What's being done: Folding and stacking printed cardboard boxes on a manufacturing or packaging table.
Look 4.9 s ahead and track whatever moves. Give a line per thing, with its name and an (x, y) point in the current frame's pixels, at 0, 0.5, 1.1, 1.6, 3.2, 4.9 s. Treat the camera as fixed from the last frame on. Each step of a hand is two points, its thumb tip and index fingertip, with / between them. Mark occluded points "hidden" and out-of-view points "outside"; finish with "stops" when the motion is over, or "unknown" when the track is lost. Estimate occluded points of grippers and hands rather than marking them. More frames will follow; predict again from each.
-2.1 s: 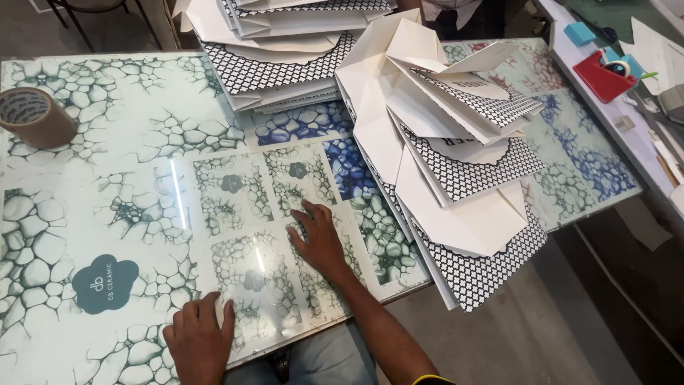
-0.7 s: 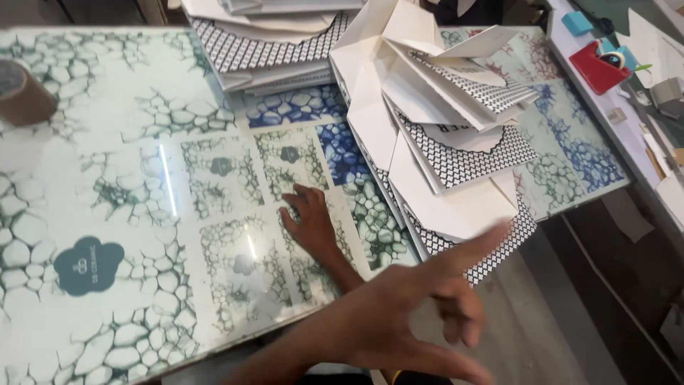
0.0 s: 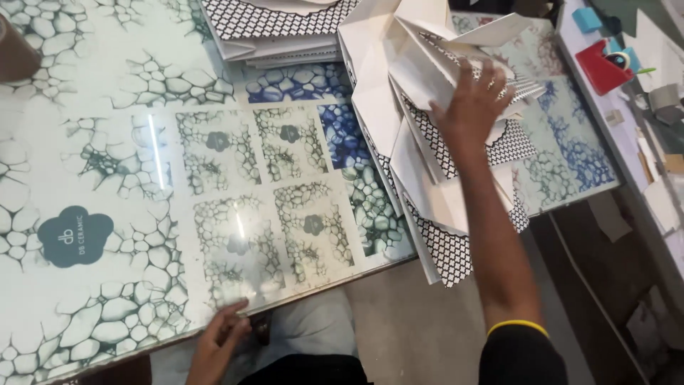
patterned AMBER paper bag: (470, 62) (451, 108) (250, 236) (246, 243) (265, 204) hidden
left hand: (242, 319)/(243, 300) (290, 281)/(288, 262) (185, 270)/(152, 240) (187, 298)/(186, 264) unknown
right hand: (433, 96)/(463, 60) (426, 159)/(426, 150) (230, 340)/(233, 319) (289, 288)/(286, 234) (295, 243)/(300, 245) unknown

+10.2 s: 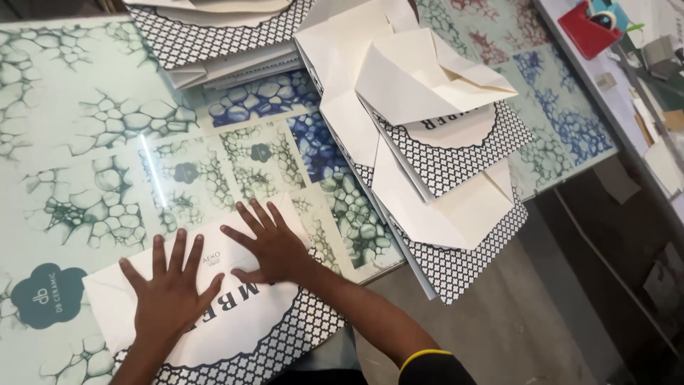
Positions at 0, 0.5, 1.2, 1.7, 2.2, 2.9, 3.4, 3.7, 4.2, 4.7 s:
patterned AMBER paper bag: (219, 297) (231, 290) (237, 172) (416, 123) (419, 76) (313, 186) (293, 243) (328, 194) (360, 161) (394, 143)
stack of patterned paper bags: (449, 187) (449, 187) (449, 187) (451, 212) (420, 155) (379, 278) (378, 292) stops
left hand: (220, 280)/(197, 239) outside/(122, 383) (167, 304)/(133, 279) (379, 167)/(359, 165) (395, 123)/(376, 116) (259, 283)/(245, 268) (238, 363)/(217, 315) (255, 311)/(235, 273) (299, 220)/(263, 208) (324, 169)/(270, 149)
right hand: (233, 276)/(221, 228) (295, 211)/(303, 194) (418, 263)/(459, 228) (422, 247)/(415, 213) (421, 190)/(419, 165) (387, 310)/(376, 303) (470, 160)/(477, 154) (464, 107)/(449, 112) (442, 123)/(437, 131) unknown

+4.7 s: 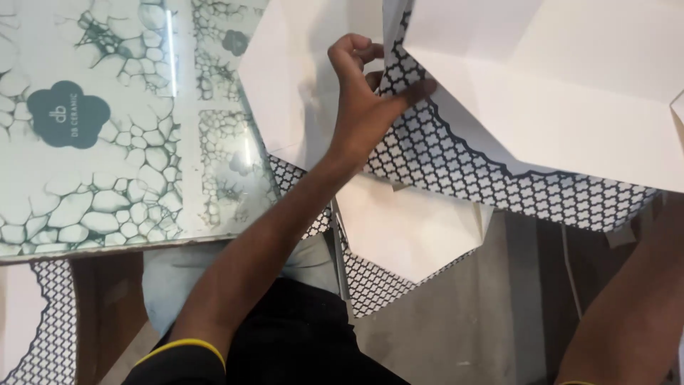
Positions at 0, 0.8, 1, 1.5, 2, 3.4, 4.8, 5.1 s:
patterned AMBER paper bag: (534, 96) (506, 86) (471, 147) (408, 140) (365, 141) (158, 72) outside (14, 280)
stack of patterned paper bags: (390, 230) (390, 230) (390, 230) (395, 184) (370, 205) (182, 138) outside outside
left hand: (431, 91)/(375, 37) (302, 57)/(322, 35) (332, 153)/(330, 135) (328, 155)/(301, 129) (290, 176)/(270, 154) outside (45, 353)/outside (14, 329)/outside

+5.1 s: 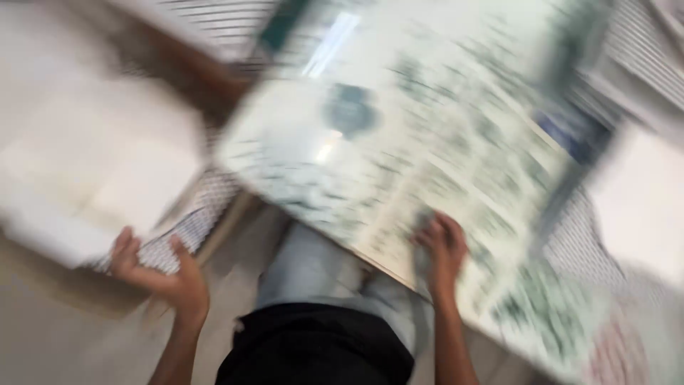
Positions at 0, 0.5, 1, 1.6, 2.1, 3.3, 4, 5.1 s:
patterned AMBER paper bag: (625, 219) (616, 216) (508, 209) (374, 205) (377, 203) (353, 106) (352, 131) hidden
bunch of patterned paper bags: (615, 95) (615, 95) (615, 95) (652, 80) (600, 147) (421, 235) (436, 238) (420, 190)
pile of patterned paper bags: hidden hidden outside outside outside (608, 160) stops
patterned AMBER paper bag: hidden hidden hidden hidden outside (668, 140) stops
left hand: (182, 235)/(140, 234) (552, 199)/(525, 167) (477, 213)/(462, 179) (320, 193)/(306, 161) (331, 183)/(327, 139) (345, 175)/(339, 180) (402, 208)/(380, 163) (349, 132)/(331, 128)
right hand: (438, 226)/(440, 217) (657, 272)/outside (679, 210)/outside (594, 104)/(614, 70) (559, 199)/(569, 182) (418, 344)/(410, 318) (516, 273)/(524, 254) (507, 204)/(508, 183)

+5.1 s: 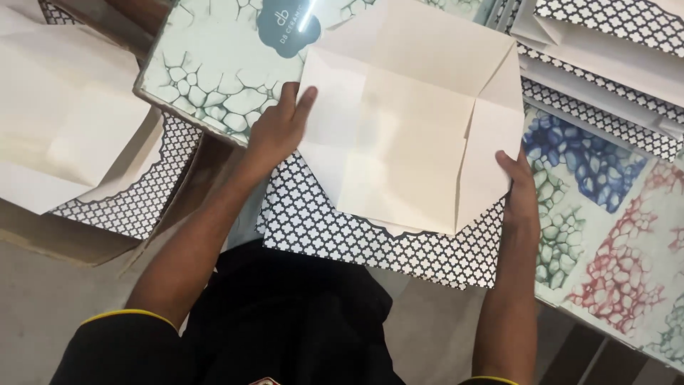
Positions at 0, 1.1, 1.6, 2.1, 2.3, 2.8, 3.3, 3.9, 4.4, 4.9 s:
bunch of patterned paper bags: (395, 150) (388, 165) (338, 179) (44, 134) outside outside (49, 89) stops
patterned AMBER paper bag: (620, 21) (620, 21) (620, 21) (620, 21) (620, 21) (620, 21) (620, 21) (617, 9) (565, 89) (367, 196)
left hand: (310, 93)/(297, 91) (315, 135)/(276, 98) (235, 217)/(215, 187) unknown
right hand: (497, 156)/(500, 132) (477, 174)/(491, 166) (445, 165)/(451, 147) (185, 122)/(184, 89) (161, 127)/(171, 102) (177, 141)/(188, 118) (221, 116)/(224, 111) (431, 290)/(428, 282) (455, 282)/(456, 271) (472, 237)/(462, 215)

